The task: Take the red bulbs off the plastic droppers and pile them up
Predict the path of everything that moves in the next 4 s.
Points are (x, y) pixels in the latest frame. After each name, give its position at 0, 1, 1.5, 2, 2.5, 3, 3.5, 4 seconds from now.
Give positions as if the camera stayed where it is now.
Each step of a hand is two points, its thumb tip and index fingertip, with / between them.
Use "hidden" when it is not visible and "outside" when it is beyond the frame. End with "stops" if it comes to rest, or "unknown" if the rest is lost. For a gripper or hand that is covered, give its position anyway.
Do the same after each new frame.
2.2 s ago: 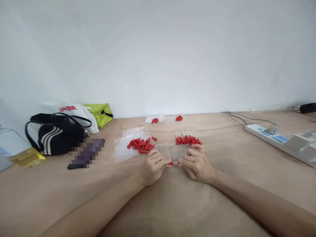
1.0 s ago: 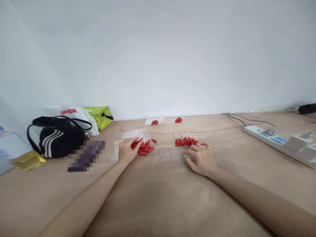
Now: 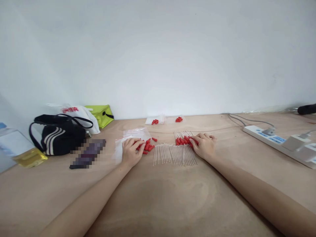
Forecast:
red rubber bulb: (190, 140) (177, 158) (192, 150) (194, 147) (193, 145) hidden hidden hidden
clear dropper tube: hidden (169, 159) (156, 152) (157, 145) (159, 153) hidden hidden hidden
red rubber bulb: hidden hidden hidden hidden hidden (191, 139) (187, 145) (188, 146)
clear dropper tube: hidden hidden hidden hidden hidden (187, 135) (177, 145) (177, 145)
left hand: (144, 144)/(145, 143) (168, 159)/(168, 161) (154, 153)/(157, 156) (153, 150)/(161, 143) (163, 157)/(162, 150) (165, 165)/(163, 152) (160, 159)/(161, 143) (177, 173)/(173, 147)
right hand: (191, 138)/(190, 138) (178, 159)/(179, 159) (194, 151)/(192, 153) (196, 149)/(198, 151) (195, 147)/(197, 149) (186, 138)/(189, 139) (191, 148)/(188, 146) (192, 148)/(190, 147)

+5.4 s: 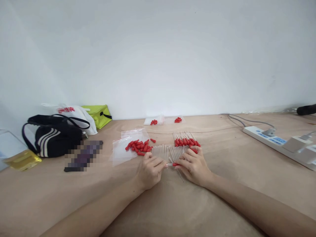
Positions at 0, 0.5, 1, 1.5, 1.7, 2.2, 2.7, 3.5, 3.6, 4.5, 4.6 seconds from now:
red rubber bulb: (176, 165) (179, 166) (195, 144) (195, 153) hidden hidden hidden hidden hidden hidden hidden
clear dropper tube: (167, 165) (169, 166) (151, 147) (155, 153) (156, 154) hidden hidden hidden hidden hidden hidden
clear dropper tube: (179, 173) (179, 173) (179, 173) (179, 173) (179, 173) (173, 157) hidden hidden hidden hidden hidden
red rubber bulb: hidden hidden hidden hidden hidden hidden (183, 141) (174, 161) (173, 163) (195, 144) (201, 146)
clear dropper tube: hidden hidden hidden hidden hidden hidden hidden (164, 161) (165, 163) (151, 148) (152, 146)
left hand: (166, 164)/(166, 167) (161, 164)/(165, 169) (148, 152)/(155, 145) (159, 158)/(159, 152) (159, 159)/(159, 151) (162, 172)/(163, 153) (162, 173)/(162, 152) (165, 161)/(166, 162) (166, 162)/(166, 163) (146, 153)/(152, 146) (148, 152)/(156, 145)
right hand: (176, 165)/(175, 164) (183, 164)/(183, 166) (196, 146)/(192, 145) (190, 157)/(194, 157) (183, 190)/(189, 172) (174, 151)/(181, 151) (181, 141)/(182, 143) (174, 165)/(173, 160) (175, 164)/(172, 163) (198, 148)/(193, 144) (199, 145)/(197, 144)

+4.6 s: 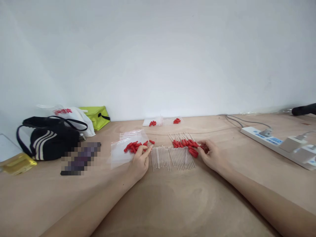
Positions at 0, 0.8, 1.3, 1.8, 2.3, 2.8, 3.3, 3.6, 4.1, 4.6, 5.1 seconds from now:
clear dropper tube: (151, 148) (153, 159) hidden hidden hidden hidden hidden hidden hidden hidden hidden
red rubber bulb: hidden hidden hidden (178, 140) (183, 161) (175, 164) (175, 170) (189, 154) (202, 148) (198, 149) hidden
clear dropper tube: hidden hidden hidden (174, 136) (169, 161) (166, 164) (167, 170) (153, 154) (150, 150) (150, 158) hidden
left hand: (147, 154)/(155, 146) (163, 171)/(162, 154) (158, 168)/(162, 158) (157, 169)/(161, 157) (164, 162)/(167, 151) (168, 164)/(167, 165) (165, 167)/(166, 170) (149, 156)/(152, 155) (147, 152)/(153, 149) (157, 169)/(157, 153) (155, 172)/(156, 154)
right hand: (198, 146)/(196, 145) (188, 156)/(188, 152) (189, 152)/(184, 150) (174, 141)/(178, 144) (186, 162)/(186, 162) (175, 166)/(173, 164) (178, 172)/(177, 173) (194, 155)/(190, 155) (201, 148)/(202, 150) (197, 147)/(197, 150) (172, 143)/(176, 142)

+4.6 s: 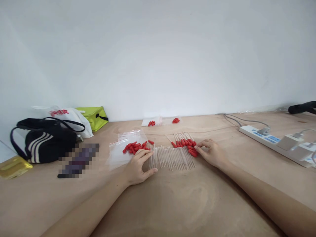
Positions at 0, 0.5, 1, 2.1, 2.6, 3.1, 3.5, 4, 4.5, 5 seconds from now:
red rubber bulb: (173, 144) (174, 144) (182, 144) (175, 170) (192, 150) (198, 148) (198, 150) hidden hidden hidden
clear dropper tube: (168, 138) (168, 139) (172, 138) (166, 170) (153, 150) (155, 154) hidden hidden hidden hidden
red rubber bulb: hidden hidden hidden hidden hidden hidden hidden (186, 142) (186, 140) (176, 161)
clear dropper tube: hidden hidden hidden hidden hidden hidden hidden (179, 138) (178, 136) (164, 161)
left hand: (156, 170)/(156, 153) (154, 173)/(155, 154) (158, 170)/(153, 144) (165, 169)/(164, 172) (150, 155)/(154, 149) (158, 155)/(161, 147) (165, 172)/(163, 152) (165, 170)/(164, 148) (160, 157)/(161, 143) (164, 161)/(164, 161)
right hand: (197, 147)/(196, 150) (171, 143)/(175, 142) (182, 145)/(183, 146) (180, 171)/(177, 171) (197, 152)/(190, 148) (196, 149)/(197, 150) (194, 148)/(195, 149) (182, 144)/(183, 144) (189, 143)/(185, 141) (179, 164)/(175, 160)

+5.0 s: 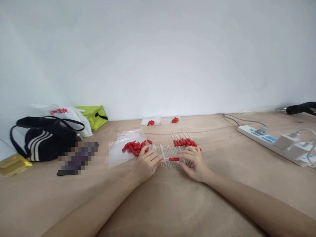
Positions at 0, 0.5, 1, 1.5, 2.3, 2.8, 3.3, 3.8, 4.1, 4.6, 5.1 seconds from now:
red rubber bulb: (174, 159) (172, 165) (192, 150) (197, 147) hidden hidden hidden hidden hidden hidden hidden
clear dropper tube: (163, 159) (164, 165) (149, 150) (155, 151) hidden hidden hidden hidden hidden hidden hidden
red rubber bulb: hidden hidden hidden hidden (195, 139) (194, 134) (172, 159) (171, 164) (189, 149) (197, 144) (196, 145)
clear dropper tube: hidden hidden hidden hidden (188, 135) (187, 133) (163, 160) (163, 164) (152, 152) (163, 148) (165, 155)
left hand: (162, 160)/(163, 160) (164, 164)/(163, 165) (147, 154)/(150, 151) (153, 151)/(159, 146) (159, 158)/(161, 150) (158, 156)/(160, 147) (163, 161)/(166, 158) (159, 162)/(159, 164) (149, 155)/(153, 152) (162, 152)/(169, 147) (166, 160)/(167, 152)
right hand: (177, 163)/(173, 158) (173, 165)/(173, 166) (194, 150)/(190, 148) (198, 145)/(199, 147) (193, 138)/(194, 141) (191, 133)/(193, 138) (174, 160)/(175, 162) (176, 163)/(176, 165) (191, 150)/(187, 146) (196, 143)/(198, 144) (195, 143)/(195, 146)

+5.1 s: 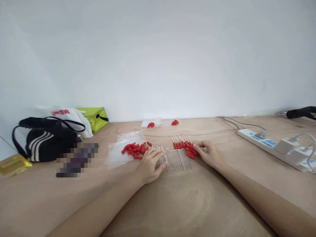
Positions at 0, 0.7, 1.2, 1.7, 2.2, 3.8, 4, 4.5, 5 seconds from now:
red rubber bulb: hidden (188, 142) (179, 147) (172, 165) (181, 160) hidden hidden hidden hidden
clear dropper tube: hidden (183, 138) (169, 141) (162, 164) (152, 157) (152, 157) hidden hidden hidden
left hand: (166, 162)/(166, 155) (156, 166)/(160, 156) (155, 162)/(157, 146) (161, 163)/(162, 165) (150, 159)/(151, 163) (152, 158)/(154, 155) stops
right hand: (195, 146)/(195, 149) (185, 144)/(191, 148) (181, 148)/(184, 152) (170, 168)/(169, 163) (182, 162)/(180, 164) (199, 141)/(200, 144) (191, 141)/(195, 146) (191, 140)/(193, 142) unknown

